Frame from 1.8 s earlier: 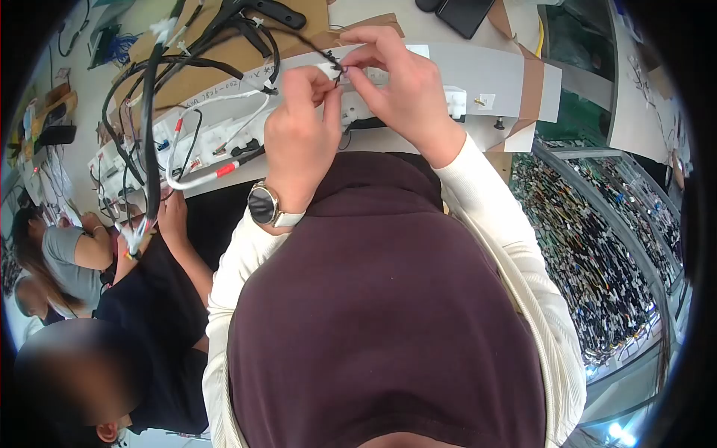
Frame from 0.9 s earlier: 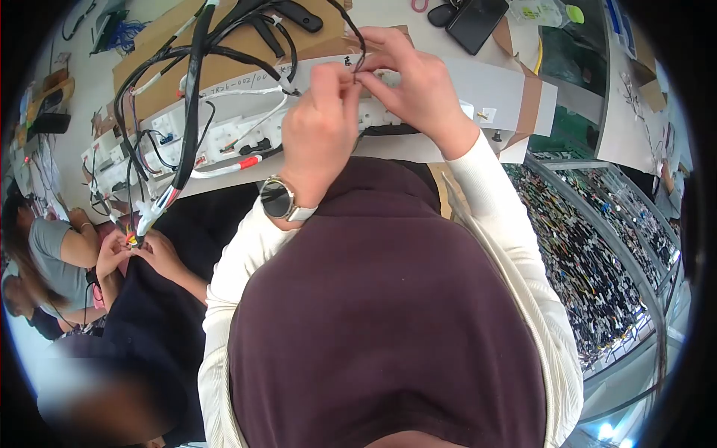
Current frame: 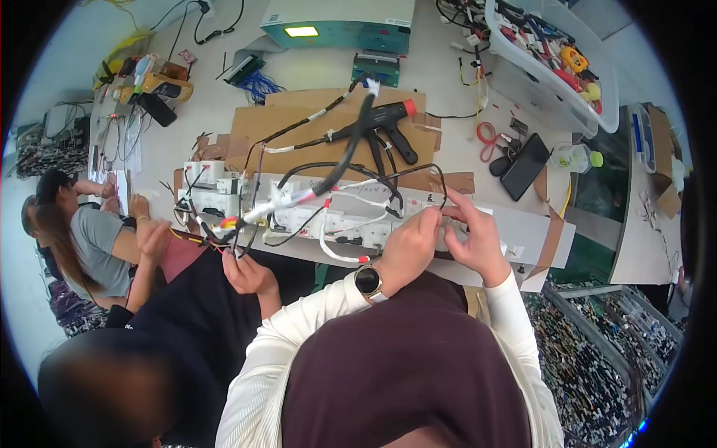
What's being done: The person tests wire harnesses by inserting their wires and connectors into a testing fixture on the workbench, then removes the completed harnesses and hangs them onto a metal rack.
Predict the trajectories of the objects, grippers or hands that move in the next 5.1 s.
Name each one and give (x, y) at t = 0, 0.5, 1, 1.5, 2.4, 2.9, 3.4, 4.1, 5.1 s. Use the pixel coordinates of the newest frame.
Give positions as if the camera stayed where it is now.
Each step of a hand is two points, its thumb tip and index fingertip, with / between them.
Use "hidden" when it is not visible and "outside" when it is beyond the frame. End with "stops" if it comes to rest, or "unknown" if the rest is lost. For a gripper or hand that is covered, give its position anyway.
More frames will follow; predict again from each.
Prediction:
black and white branched wire harness: (342, 168) (334, 182) (342, 218) (348, 225) (333, 179) (304, 144) (301, 149) (300, 147) (312, 134)
left hand: (439, 225)/(434, 222) (433, 228)/(431, 217) (434, 228)/(432, 195) (431, 228)/(434, 191) (397, 322)/(400, 308) (325, 232)/(318, 225) (300, 233)/(314, 226) (271, 225)/(283, 210) (291, 226)/(284, 215)
right hand: (450, 229)/(447, 186) (449, 232)/(450, 192) (441, 231)/(446, 195) (440, 227)/(445, 193) (435, 220)/(444, 207) (436, 220)/(443, 207) (436, 219)/(444, 206) (436, 219)/(443, 208) (443, 231)/(452, 213)

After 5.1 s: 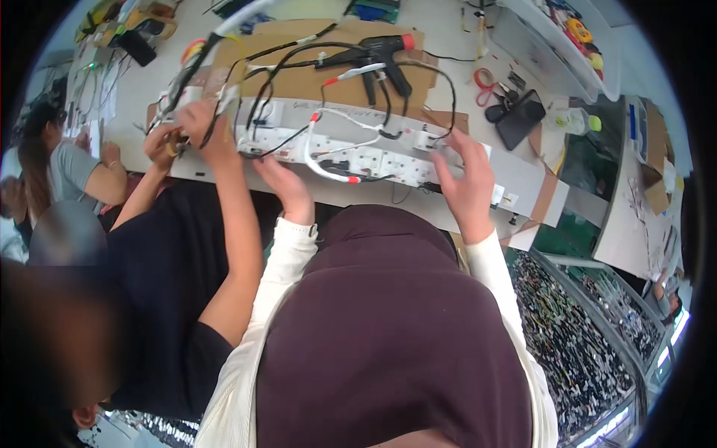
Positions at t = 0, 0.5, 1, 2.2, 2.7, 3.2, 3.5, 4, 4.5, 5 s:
black and white branched wire harness: (303, 47) (297, 43) (259, 49) (362, 291) (387, 369) (414, 329) (409, 352) outside outside outside
left hand: (268, 153)/(261, 144) (268, 148)/(220, 145) (217, 182)/(207, 142) (245, 342)/(248, 351) (286, 307)/(301, 307) (345, 216)/(356, 217) (342, 317)/(349, 292) unknown
right hand: (440, 156)/(452, 136) (518, 216)/(541, 205) (416, 91)/(379, 80) (290, 206)/(263, 146) (481, 361)/(482, 358) (424, 392)/(426, 375) (437, 378)/(437, 362) (461, 406)/(446, 402) outside outside

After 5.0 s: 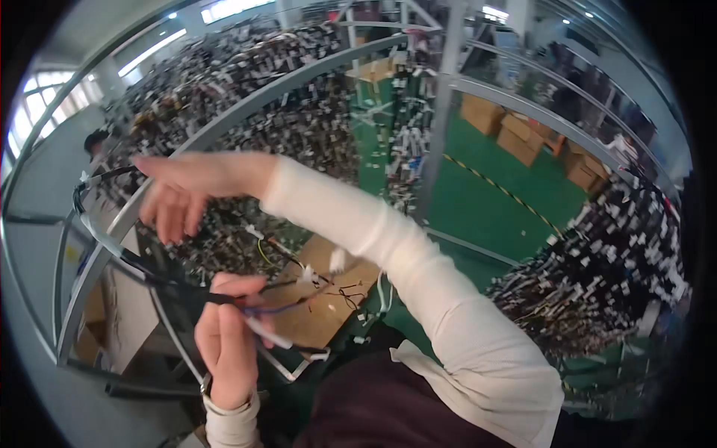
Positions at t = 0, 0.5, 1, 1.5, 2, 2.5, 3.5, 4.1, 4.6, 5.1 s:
black and white branched wire harness: (123, 255) (320, 107) hidden hidden hidden hidden hidden hidden hidden hidden
left hand: (223, 306)/(252, 276) (249, 161)/(257, 162) (238, 365)/(228, 365) outside outside outside outside outside outside outside
right hand: (141, 161)/(154, 223) (355, 131)/(343, 156) (343, 95)/(366, 89) outside outside outside unknown

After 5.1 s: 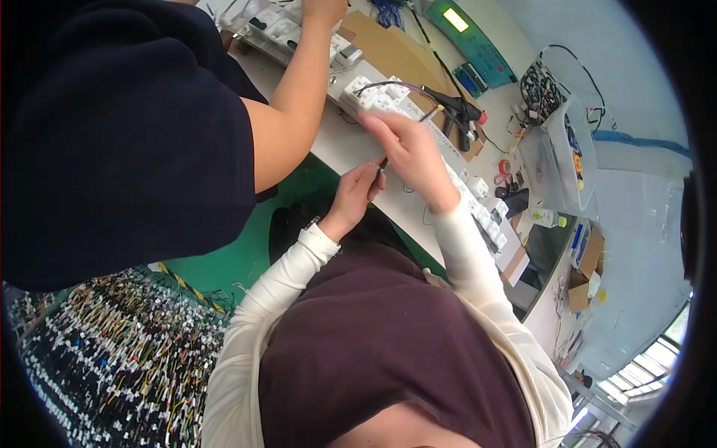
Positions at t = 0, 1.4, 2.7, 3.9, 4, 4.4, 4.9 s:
black and white branched wire harness: (459, 118) (485, 152) (469, 42) (468, 32) (467, 32) (478, 30) (474, 31)
left hand: (372, 166)/(389, 162) (400, 163)/(410, 160) (371, 116)/(372, 106) (371, 97)/(355, 87) (377, 99)/(360, 89) (393, 92)/(371, 85) (392, 92)/(369, 86)
right hand: (369, 129)/(371, 116) (470, 183)/(449, 171) (399, 171)/(405, 166) (386, 118)/(388, 107) (388, 124)/(385, 113) (404, 156)/(400, 143) (383, 123)/(391, 120)

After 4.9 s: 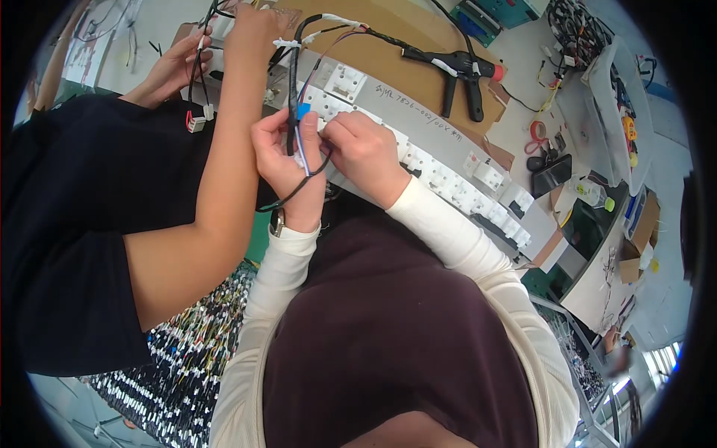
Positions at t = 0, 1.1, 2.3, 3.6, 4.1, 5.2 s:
black and white branched wire harness: (305, 22) (315, 15) (309, 49) (436, 71) (422, 92) (411, 116)
left hand: (312, 113)/(287, 112) (353, 96)/(332, 90) (354, 110)/(334, 99) (339, 186)/(336, 184) (293, 198)/(296, 198) (273, 210)/(275, 190)
right hand: (328, 141)/(333, 139) (401, 157)/(421, 155) (326, 222)/(328, 197) (490, 134)/(491, 166) (458, 238)/(434, 219) (381, 162)/(398, 151)

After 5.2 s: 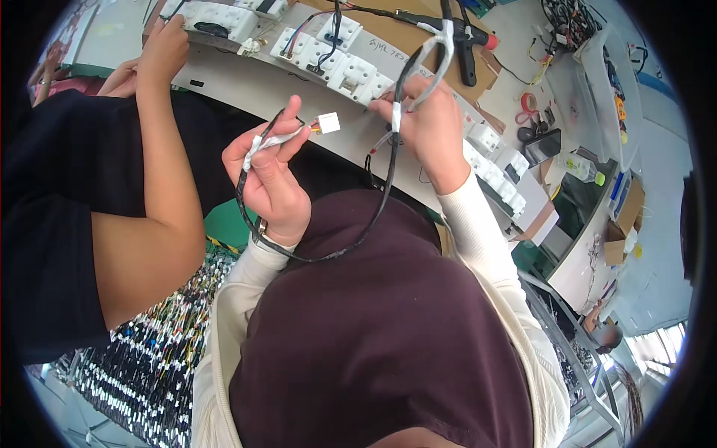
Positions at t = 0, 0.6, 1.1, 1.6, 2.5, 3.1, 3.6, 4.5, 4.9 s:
black and white branched wire harness: (414, 56) (427, 60) (448, 16) (403, 2) (378, 4) (449, 37) (426, 138) (407, 77) (399, 56)
left hand: (256, 149)/(259, 128) (341, 99)/(332, 94) (357, 98)/(342, 94) (349, 105)/(367, 89) (345, 106)/(368, 86) (319, 118)/(314, 88) (354, 212)/(360, 194) (378, 228)/(380, 223) (358, 182)/(361, 175)
right hand: (376, 111)/(395, 100) (378, 106)/(406, 92) (383, 109)/(411, 97) (393, 105)/(415, 94) unknown

